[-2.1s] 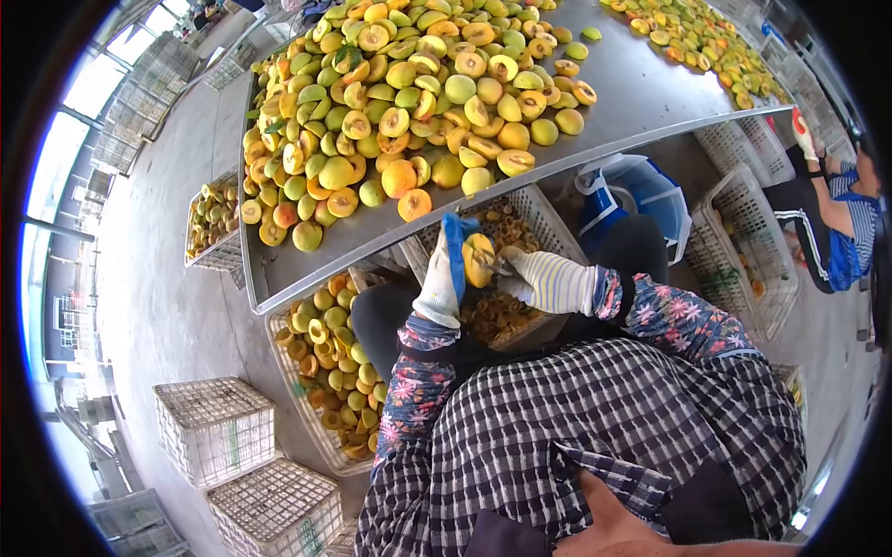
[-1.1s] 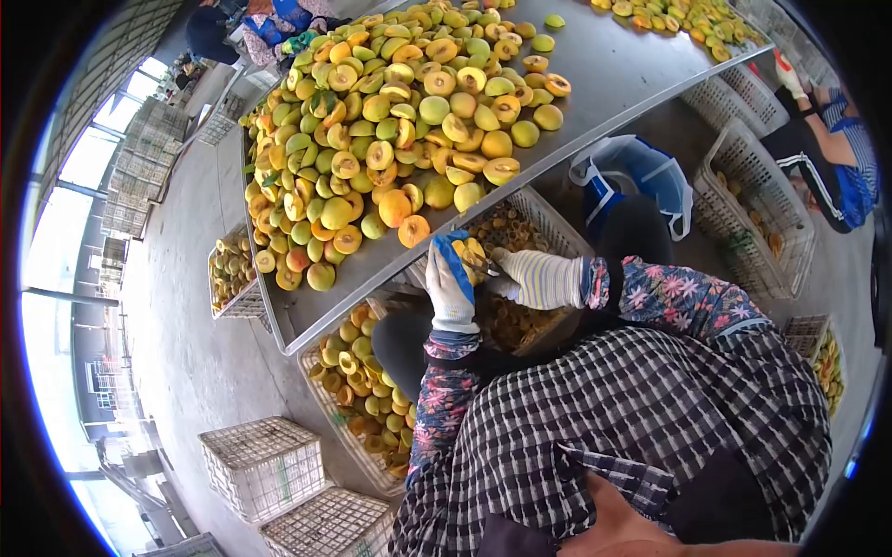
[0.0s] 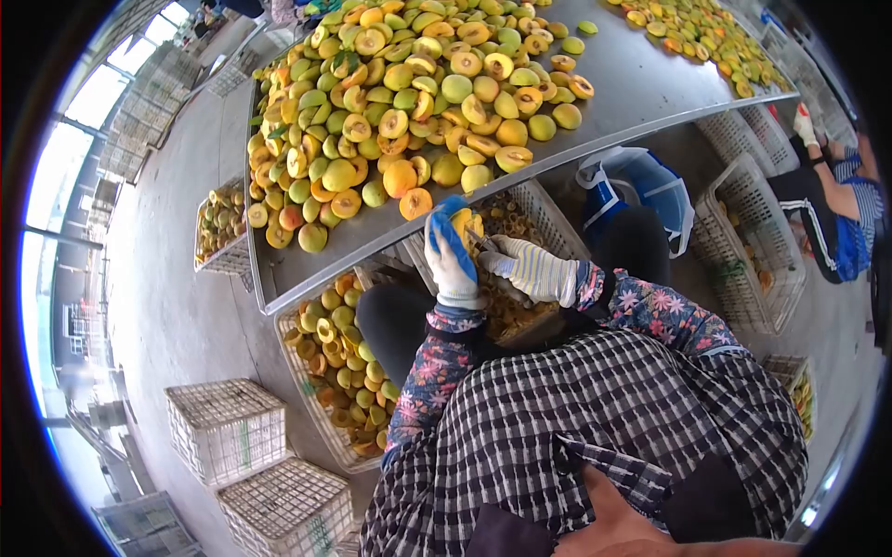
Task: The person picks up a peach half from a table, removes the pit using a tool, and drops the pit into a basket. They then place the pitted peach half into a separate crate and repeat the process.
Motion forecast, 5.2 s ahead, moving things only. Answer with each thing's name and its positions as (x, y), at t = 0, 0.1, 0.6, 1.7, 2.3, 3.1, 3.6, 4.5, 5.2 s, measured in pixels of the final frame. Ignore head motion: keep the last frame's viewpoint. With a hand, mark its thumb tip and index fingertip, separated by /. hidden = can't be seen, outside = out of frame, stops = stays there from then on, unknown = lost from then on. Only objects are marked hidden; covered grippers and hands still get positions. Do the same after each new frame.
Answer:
metal pitting tool: (484, 244) (483, 252) (483, 263) (527, 254) (502, 268) (471, 230) (482, 248) (532, 250) (535, 242)
yellow peach half: (467, 228) (469, 239) (475, 249) (356, 301) hidden hidden hidden hidden hidden
orange-fleshed peach half: (415, 203) (415, 203) (415, 203) (415, 203) (423, 198) (452, 219) (463, 235) (456, 253) (313, 348)
left hand: (424, 218)/(455, 203) (431, 209)/(470, 214) (480, 235)/(475, 205) (336, 274)/(345, 270) (428, 189)/(407, 199) (404, 202)/(445, 188) (425, 195)/(466, 204) (436, 221)/(456, 221) (285, 332)/(303, 327)
right hand: (481, 265)/(474, 261) (483, 275)/(474, 263) (483, 281)/(482, 284) (540, 273)/(541, 267) (515, 288)/(521, 267) (482, 254)/(490, 230) (488, 256)/(492, 260) (544, 260)/(535, 283) (547, 258)/(534, 225)

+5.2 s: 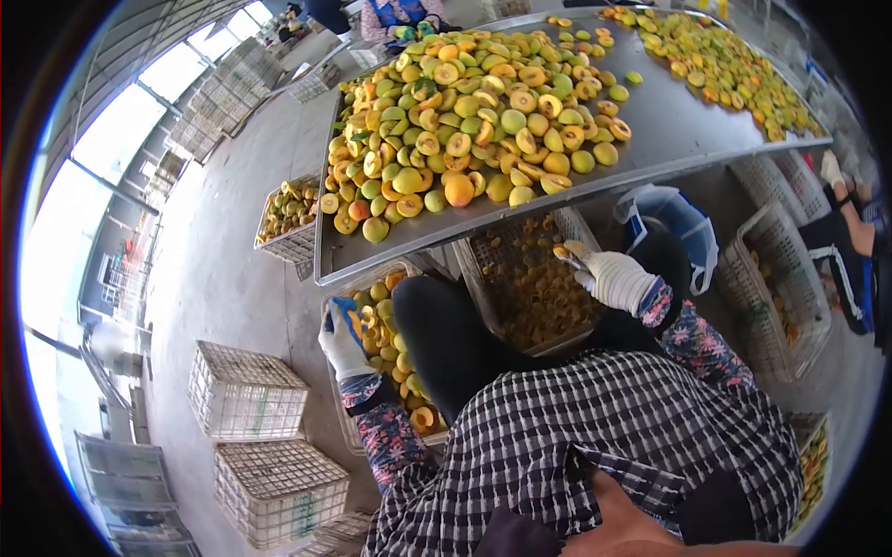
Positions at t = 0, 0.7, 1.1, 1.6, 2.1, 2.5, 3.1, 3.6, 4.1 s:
metal pitting tool: (571, 259) (552, 267) (544, 256) (499, 216) (509, 247) (495, 232) (493, 237) (506, 246) (508, 273)
large orange peach half: (459, 191) (471, 186) (443, 187) (488, 215) (495, 233) (483, 221) (485, 223) (504, 234) (496, 253)
peach pit with flesh: (562, 252) (539, 261) (531, 248) hidden hidden hidden hidden hidden hidden
left hand: (331, 303)/(348, 304) (477, 200)/(458, 173) (407, 177)/(435, 166) (450, 195)/(482, 184) (482, 212)/(493, 207) (447, 209)/(475, 197) (455, 205)/(477, 200) (484, 203)/(510, 209) (460, 222)/(483, 220)
right hand: (581, 275)/(572, 243) (560, 280)/(556, 253) (552, 275)/(545, 243) (509, 238)/(514, 213) (512, 269)/(515, 255) (497, 248)/(491, 237) (495, 256)/(494, 253) (514, 249)/(515, 276) (517, 284)/(523, 306)

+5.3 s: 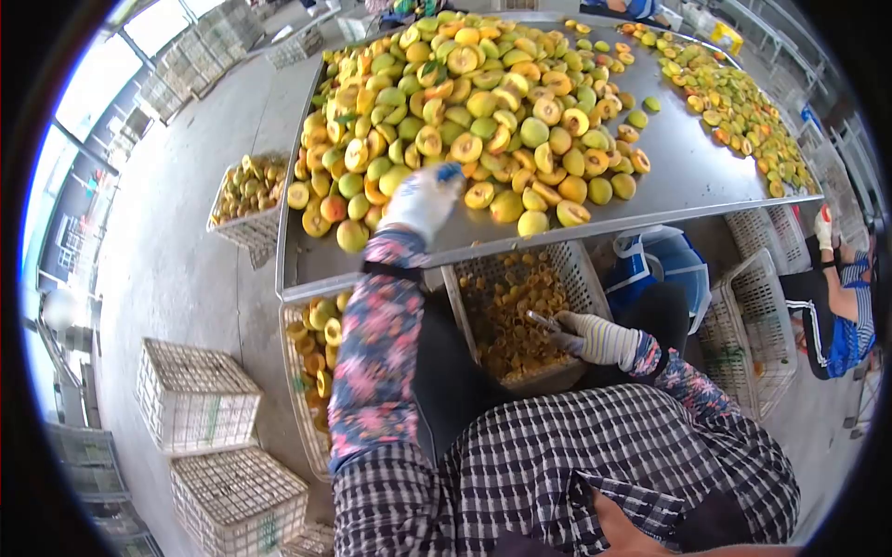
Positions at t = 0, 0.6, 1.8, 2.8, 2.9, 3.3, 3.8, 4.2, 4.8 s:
metal pitting tool: (542, 322) (561, 313) (523, 238) (527, 249) (525, 255) (531, 268) (554, 263) (579, 285) (567, 320)
yellow peach half: (478, 195) (477, 181) (514, 223) (518, 235) (520, 236) (528, 253) (543, 252) (558, 265) (339, 345)
left hand: (455, 178)/(449, 172) (484, 173)/(476, 174) (479, 198)/(510, 201) (477, 204)/(517, 215) (480, 201)/(519, 214) (518, 201)/(538, 242) (516, 197)/(554, 231) (544, 214)/(558, 251) (339, 318)/(332, 316)
right hand: (552, 342)/(554, 332) (567, 327)/(565, 320) (541, 267)/(545, 239) (526, 275)/(523, 261) (529, 275)/(526, 259) (535, 285)/(529, 281) (563, 267)/(559, 297) (589, 298)/(583, 327) (581, 340)/(563, 315)

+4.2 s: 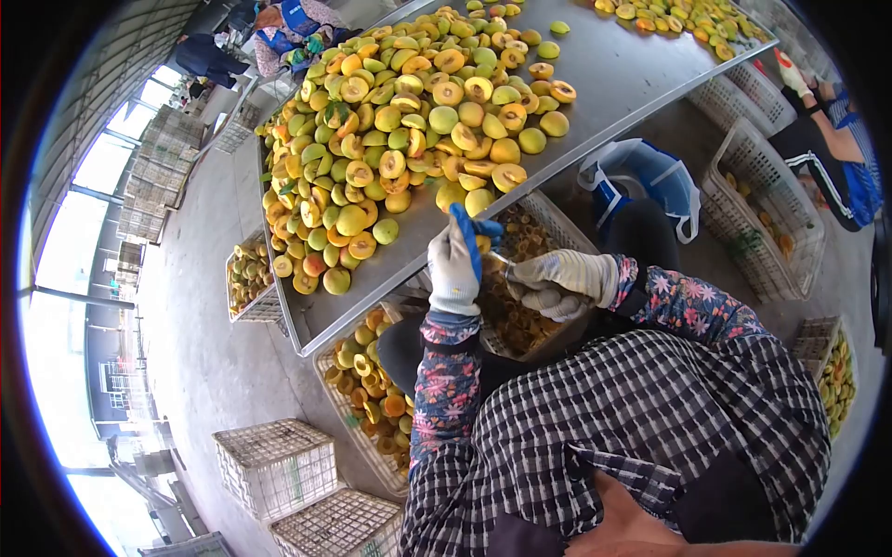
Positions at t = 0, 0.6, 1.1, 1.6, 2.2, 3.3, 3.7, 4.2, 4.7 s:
metal pitting tool: (500, 260) (529, 288) (504, 293) (508, 290) (512, 287) (519, 288) (517, 284) hidden hidden
yellow peach half: (482, 246) (350, 380) hidden hidden hidden hidden hidden hidden hidden
orange-fleshed peach half: (563, 92) (563, 92) (563, 92) (563, 92) (563, 92) (563, 92) (563, 92) (550, 59) (554, 87)
left hand: (442, 209)/(484, 231) (340, 359)/(338, 359) (526, 123)/(518, 115) (589, 85)/(576, 70) (554, 130)/(548, 109) (487, 189)/(471, 169) (553, 85)/(541, 75) (560, 57)/(547, 46) (560, 91)/(555, 74)
right hand: (515, 269)/(523, 298) (550, 302)/(526, 283) (521, 296)/(506, 291) (515, 255)/(538, 271) (504, 269)/(534, 287) (542, 292)/(514, 285) (513, 268)/(533, 282) (515, 238)/(533, 256) (515, 249)/(529, 256)

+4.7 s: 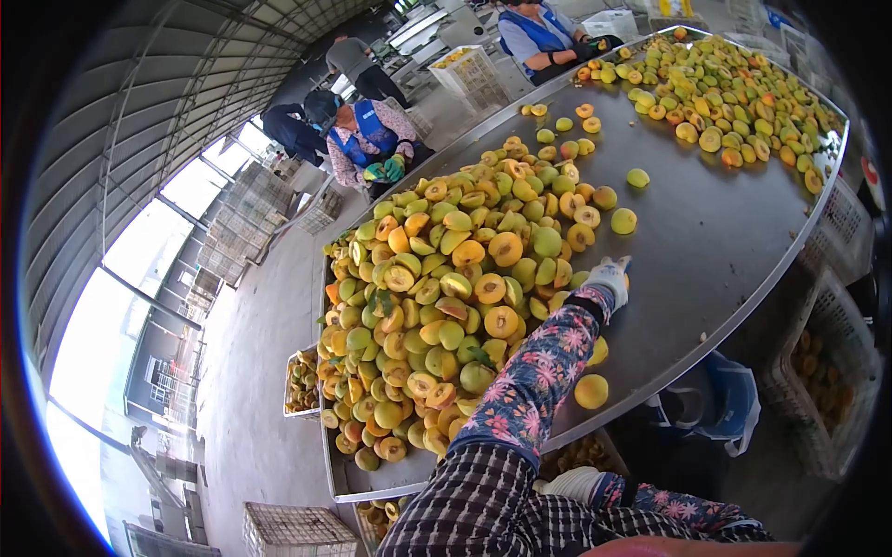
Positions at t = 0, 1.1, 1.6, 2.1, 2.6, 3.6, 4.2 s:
metal pitting tool: hidden (440, 487) (444, 494) (455, 483) (475, 481) (474, 511) (499, 526)
orange-fleshed peach half: (622, 280) (414, 484) (396, 497) (395, 497) (433, 485) (464, 504) (479, 489)
left hand: (625, 294)/(624, 265) (396, 470)/(413, 443) (394, 481)/(399, 464) (377, 479)/(408, 464) (418, 463)/(447, 452) (447, 463)/(479, 473) (471, 455)/(488, 462)
right hand: (534, 486)/(554, 480) (455, 509)/(455, 492) (448, 502)/(446, 487) (462, 496)/(463, 481) (482, 498)/(485, 477) (474, 523)/(481, 532) (504, 540)/(512, 547)

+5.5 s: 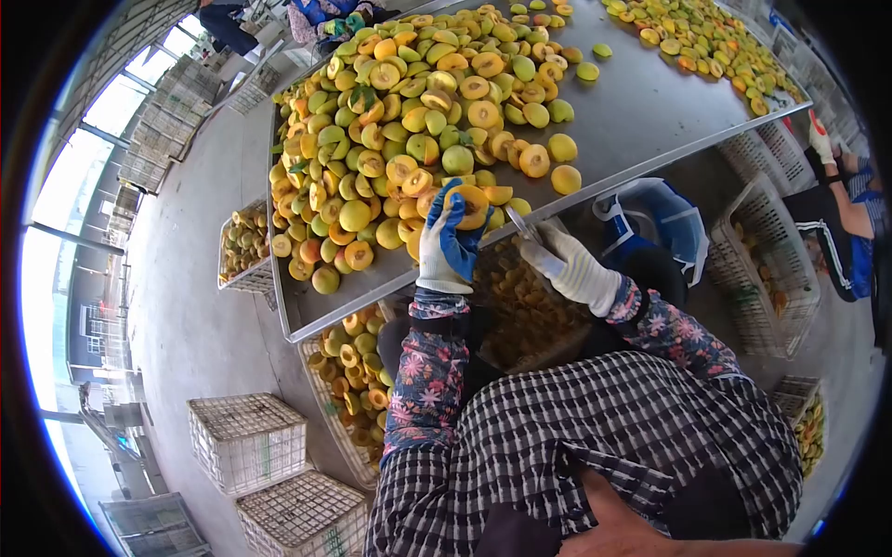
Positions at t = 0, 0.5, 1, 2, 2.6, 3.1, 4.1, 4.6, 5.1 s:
metal pitting tool: (521, 224) (503, 234) (508, 252) (505, 258) (507, 265) (512, 256) (546, 311) (537, 289) (484, 250)
yellow-orange peach half: (467, 206) (483, 232) (490, 243) (490, 249) (496, 248) (505, 249) hidden hidden hidden
yellow peach half: hidden (430, 240) (430, 240) (430, 240) (430, 240) (430, 240) (430, 240) (414, 232) (465, 244)
left hand: (449, 199)/(455, 184) (447, 212)/(475, 198) (453, 215)/(487, 211) (463, 213)/(495, 217) (454, 216)/(491, 222) (467, 216)/(507, 225) (411, 242)/(390, 240) (406, 224)/(406, 215) (465, 238)/(458, 214)
right hand: (526, 252)/(522, 239) (513, 261)/(522, 241) (517, 276)/(523, 248) (521, 268)/(520, 264) (511, 283)/(508, 271) (518, 265)/(530, 291) (570, 327)/(543, 301) (544, 309)/(532, 276) (498, 272)/(495, 237)

